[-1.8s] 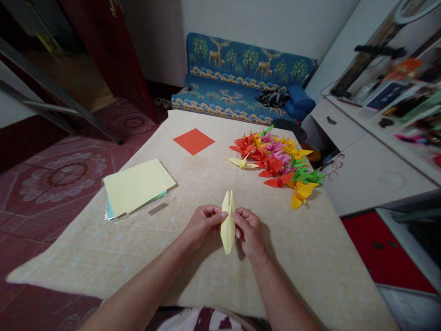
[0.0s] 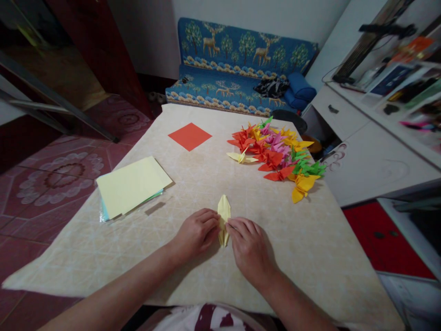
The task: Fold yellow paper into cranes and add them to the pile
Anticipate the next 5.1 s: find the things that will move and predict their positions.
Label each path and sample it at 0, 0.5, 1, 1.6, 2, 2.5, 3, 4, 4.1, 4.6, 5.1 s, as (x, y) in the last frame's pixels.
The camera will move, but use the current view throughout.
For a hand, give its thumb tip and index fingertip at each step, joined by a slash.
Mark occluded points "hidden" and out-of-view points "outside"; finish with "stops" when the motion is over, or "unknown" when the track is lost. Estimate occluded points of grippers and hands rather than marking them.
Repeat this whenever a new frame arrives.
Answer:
partly folded pale yellow paper: (224, 219) (225, 219) (225, 220) (224, 211) (222, 217) (224, 223) (224, 222) (224, 203) (222, 203) (226, 211) (226, 208)
left hand: (219, 228)/(225, 228) (222, 227)/(228, 224) (224, 230)/(231, 225) (224, 231)/(234, 225) (224, 239)/(226, 236) (219, 249)/(227, 241) (218, 252)/(226, 245) (228, 204)/(225, 208) (226, 202)/(225, 207) (223, 205)/(222, 215) (221, 204)/(224, 211)
right hand: (232, 234)/(222, 225) (235, 232)/(231, 220) (239, 235)/(230, 223) (226, 236)/(221, 214) (223, 221)/(218, 205) (222, 199)/(218, 186) (227, 207)/(220, 194) (231, 210)/(235, 208) (230, 208)/(231, 204) (234, 209)/(231, 214) (233, 208)/(231, 212)

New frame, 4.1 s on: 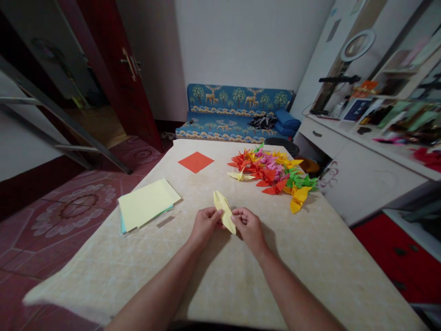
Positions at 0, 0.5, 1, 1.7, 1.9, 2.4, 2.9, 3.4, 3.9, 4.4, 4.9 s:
partly folded pale yellow paper: (225, 212) (228, 218) (228, 216) (228, 216) (231, 211) (231, 190) (229, 192) (232, 191) stops
left hand: (227, 210)/(228, 216) (224, 212)/(225, 222) (223, 211)/(226, 219) (227, 216)/(229, 216) (233, 221)/(234, 216) (229, 191)/(231, 199) (233, 194)/(229, 199) (232, 193)/(230, 196) (230, 190)/(229, 193) (230, 192)/(230, 194) (231, 194)/(233, 194)
right hand: (232, 217)/(233, 214) (235, 216)/(233, 222) (234, 216)/(233, 221) (233, 215)/(232, 219) (235, 212)/(236, 216) (235, 188)/(235, 197) (236, 188)/(234, 193) (234, 193)/(235, 198) stops

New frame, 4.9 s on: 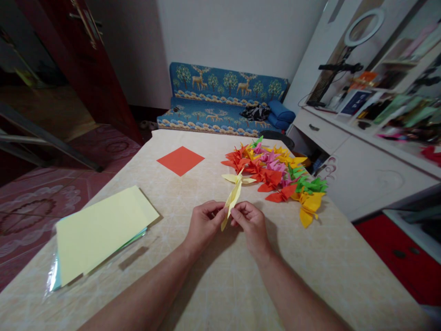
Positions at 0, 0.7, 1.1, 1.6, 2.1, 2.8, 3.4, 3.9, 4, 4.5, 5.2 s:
partly folded pale yellow paper: (232, 203) (236, 198) (236, 201) (236, 208) (232, 209) (232, 209) (232, 220) (225, 218) (224, 218) (231, 208) (232, 204)
left hand: (231, 210)/(233, 209) (230, 224)/(240, 209) (235, 226)/(245, 218) (233, 219)/(239, 218) (232, 210)/(230, 210) (230, 209)/(226, 200) (227, 210)/(225, 214) (223, 209)/(222, 214) (223, 208)/(223, 214) (225, 208)/(231, 205) (226, 206)/(223, 196)
right hand: (231, 209)/(234, 214) (236, 206)/(238, 211) (240, 203)/(242, 203) (239, 204)/(242, 201) (237, 206)/(239, 203) (238, 205)/(239, 201) (235, 212)/(236, 213) (234, 214)/(233, 217) (235, 214)/(233, 217) (237, 208)/(241, 204) (244, 204)/(246, 202)

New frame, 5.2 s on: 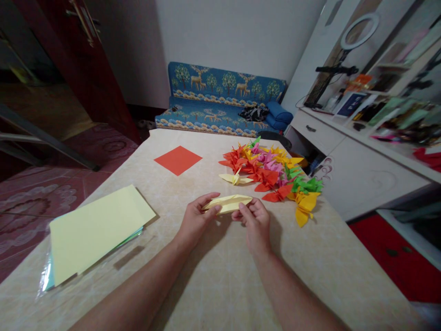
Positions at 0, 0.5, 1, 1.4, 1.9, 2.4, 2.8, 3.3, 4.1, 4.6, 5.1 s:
partly folded pale yellow paper: (228, 203) (223, 203) (225, 202) (225, 201) (221, 203) (211, 222) (216, 228) (218, 219) (221, 217) (222, 220) (218, 221)
left hand: (222, 205)/(220, 196) (211, 197)/(206, 191) (211, 197)/(210, 193) (210, 196)/(211, 193) (215, 200)/(205, 181) (214, 199)/(211, 182) (222, 207)/(221, 190) (214, 216)/(216, 214) (212, 214)/(219, 216) (216, 216)/(222, 216) (206, 216)/(216, 218)
right hand: (240, 203)/(242, 202) (236, 207)/(240, 202) (237, 205)/(239, 203) (237, 207)/(238, 204) (234, 210)/(234, 208) (234, 207)/(231, 209) (227, 215)/(231, 203) (231, 220)/(231, 218) (228, 220)/(223, 213) (229, 217)/(226, 214) (234, 219)/(224, 224)

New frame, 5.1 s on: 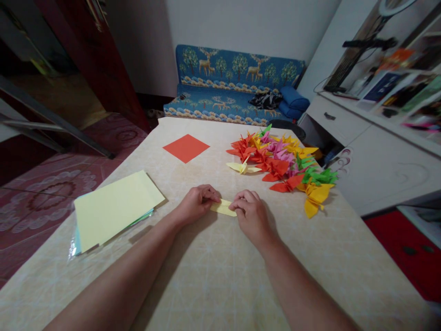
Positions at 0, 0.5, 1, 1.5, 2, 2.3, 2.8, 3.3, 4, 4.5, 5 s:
left hand: (212, 202)/(222, 204) (212, 203)/(220, 205) (215, 212)/(218, 210) (217, 210)/(218, 210) (216, 210)/(218, 209) (217, 208)/(217, 210) (218, 209)/(214, 212) (216, 206)/(214, 210) (213, 207)/(211, 211) (209, 207)/(208, 210) (208, 206)/(208, 209)
right hand: (240, 206)/(230, 210) (230, 214)/(227, 217) (231, 212)/(227, 217) (232, 211)/(229, 215) (233, 211)/(230, 216) (231, 212)/(230, 216) (230, 212)/(231, 215) (231, 212)/(231, 215) (234, 214)/(234, 216) (241, 214)/(228, 209) (240, 217)/(222, 213)

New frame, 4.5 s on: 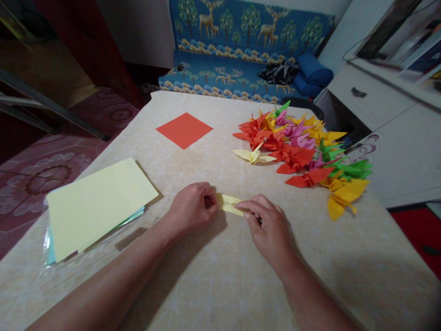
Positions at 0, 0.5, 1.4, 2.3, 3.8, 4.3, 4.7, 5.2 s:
left hand: (213, 205)/(211, 208) (212, 204)/(211, 208) (210, 204)/(209, 205) (226, 207)/(226, 194) (222, 202)/(226, 204) (215, 201)/(224, 198) (221, 208)/(225, 200) (221, 200)/(225, 197)
right hand: (251, 214)/(236, 208) (250, 218)/(229, 212) (259, 220)/(248, 203) (237, 202)/(234, 198) (239, 210)/(229, 208) (238, 215)/(225, 209) (239, 210)/(230, 207) (234, 207)/(232, 198)

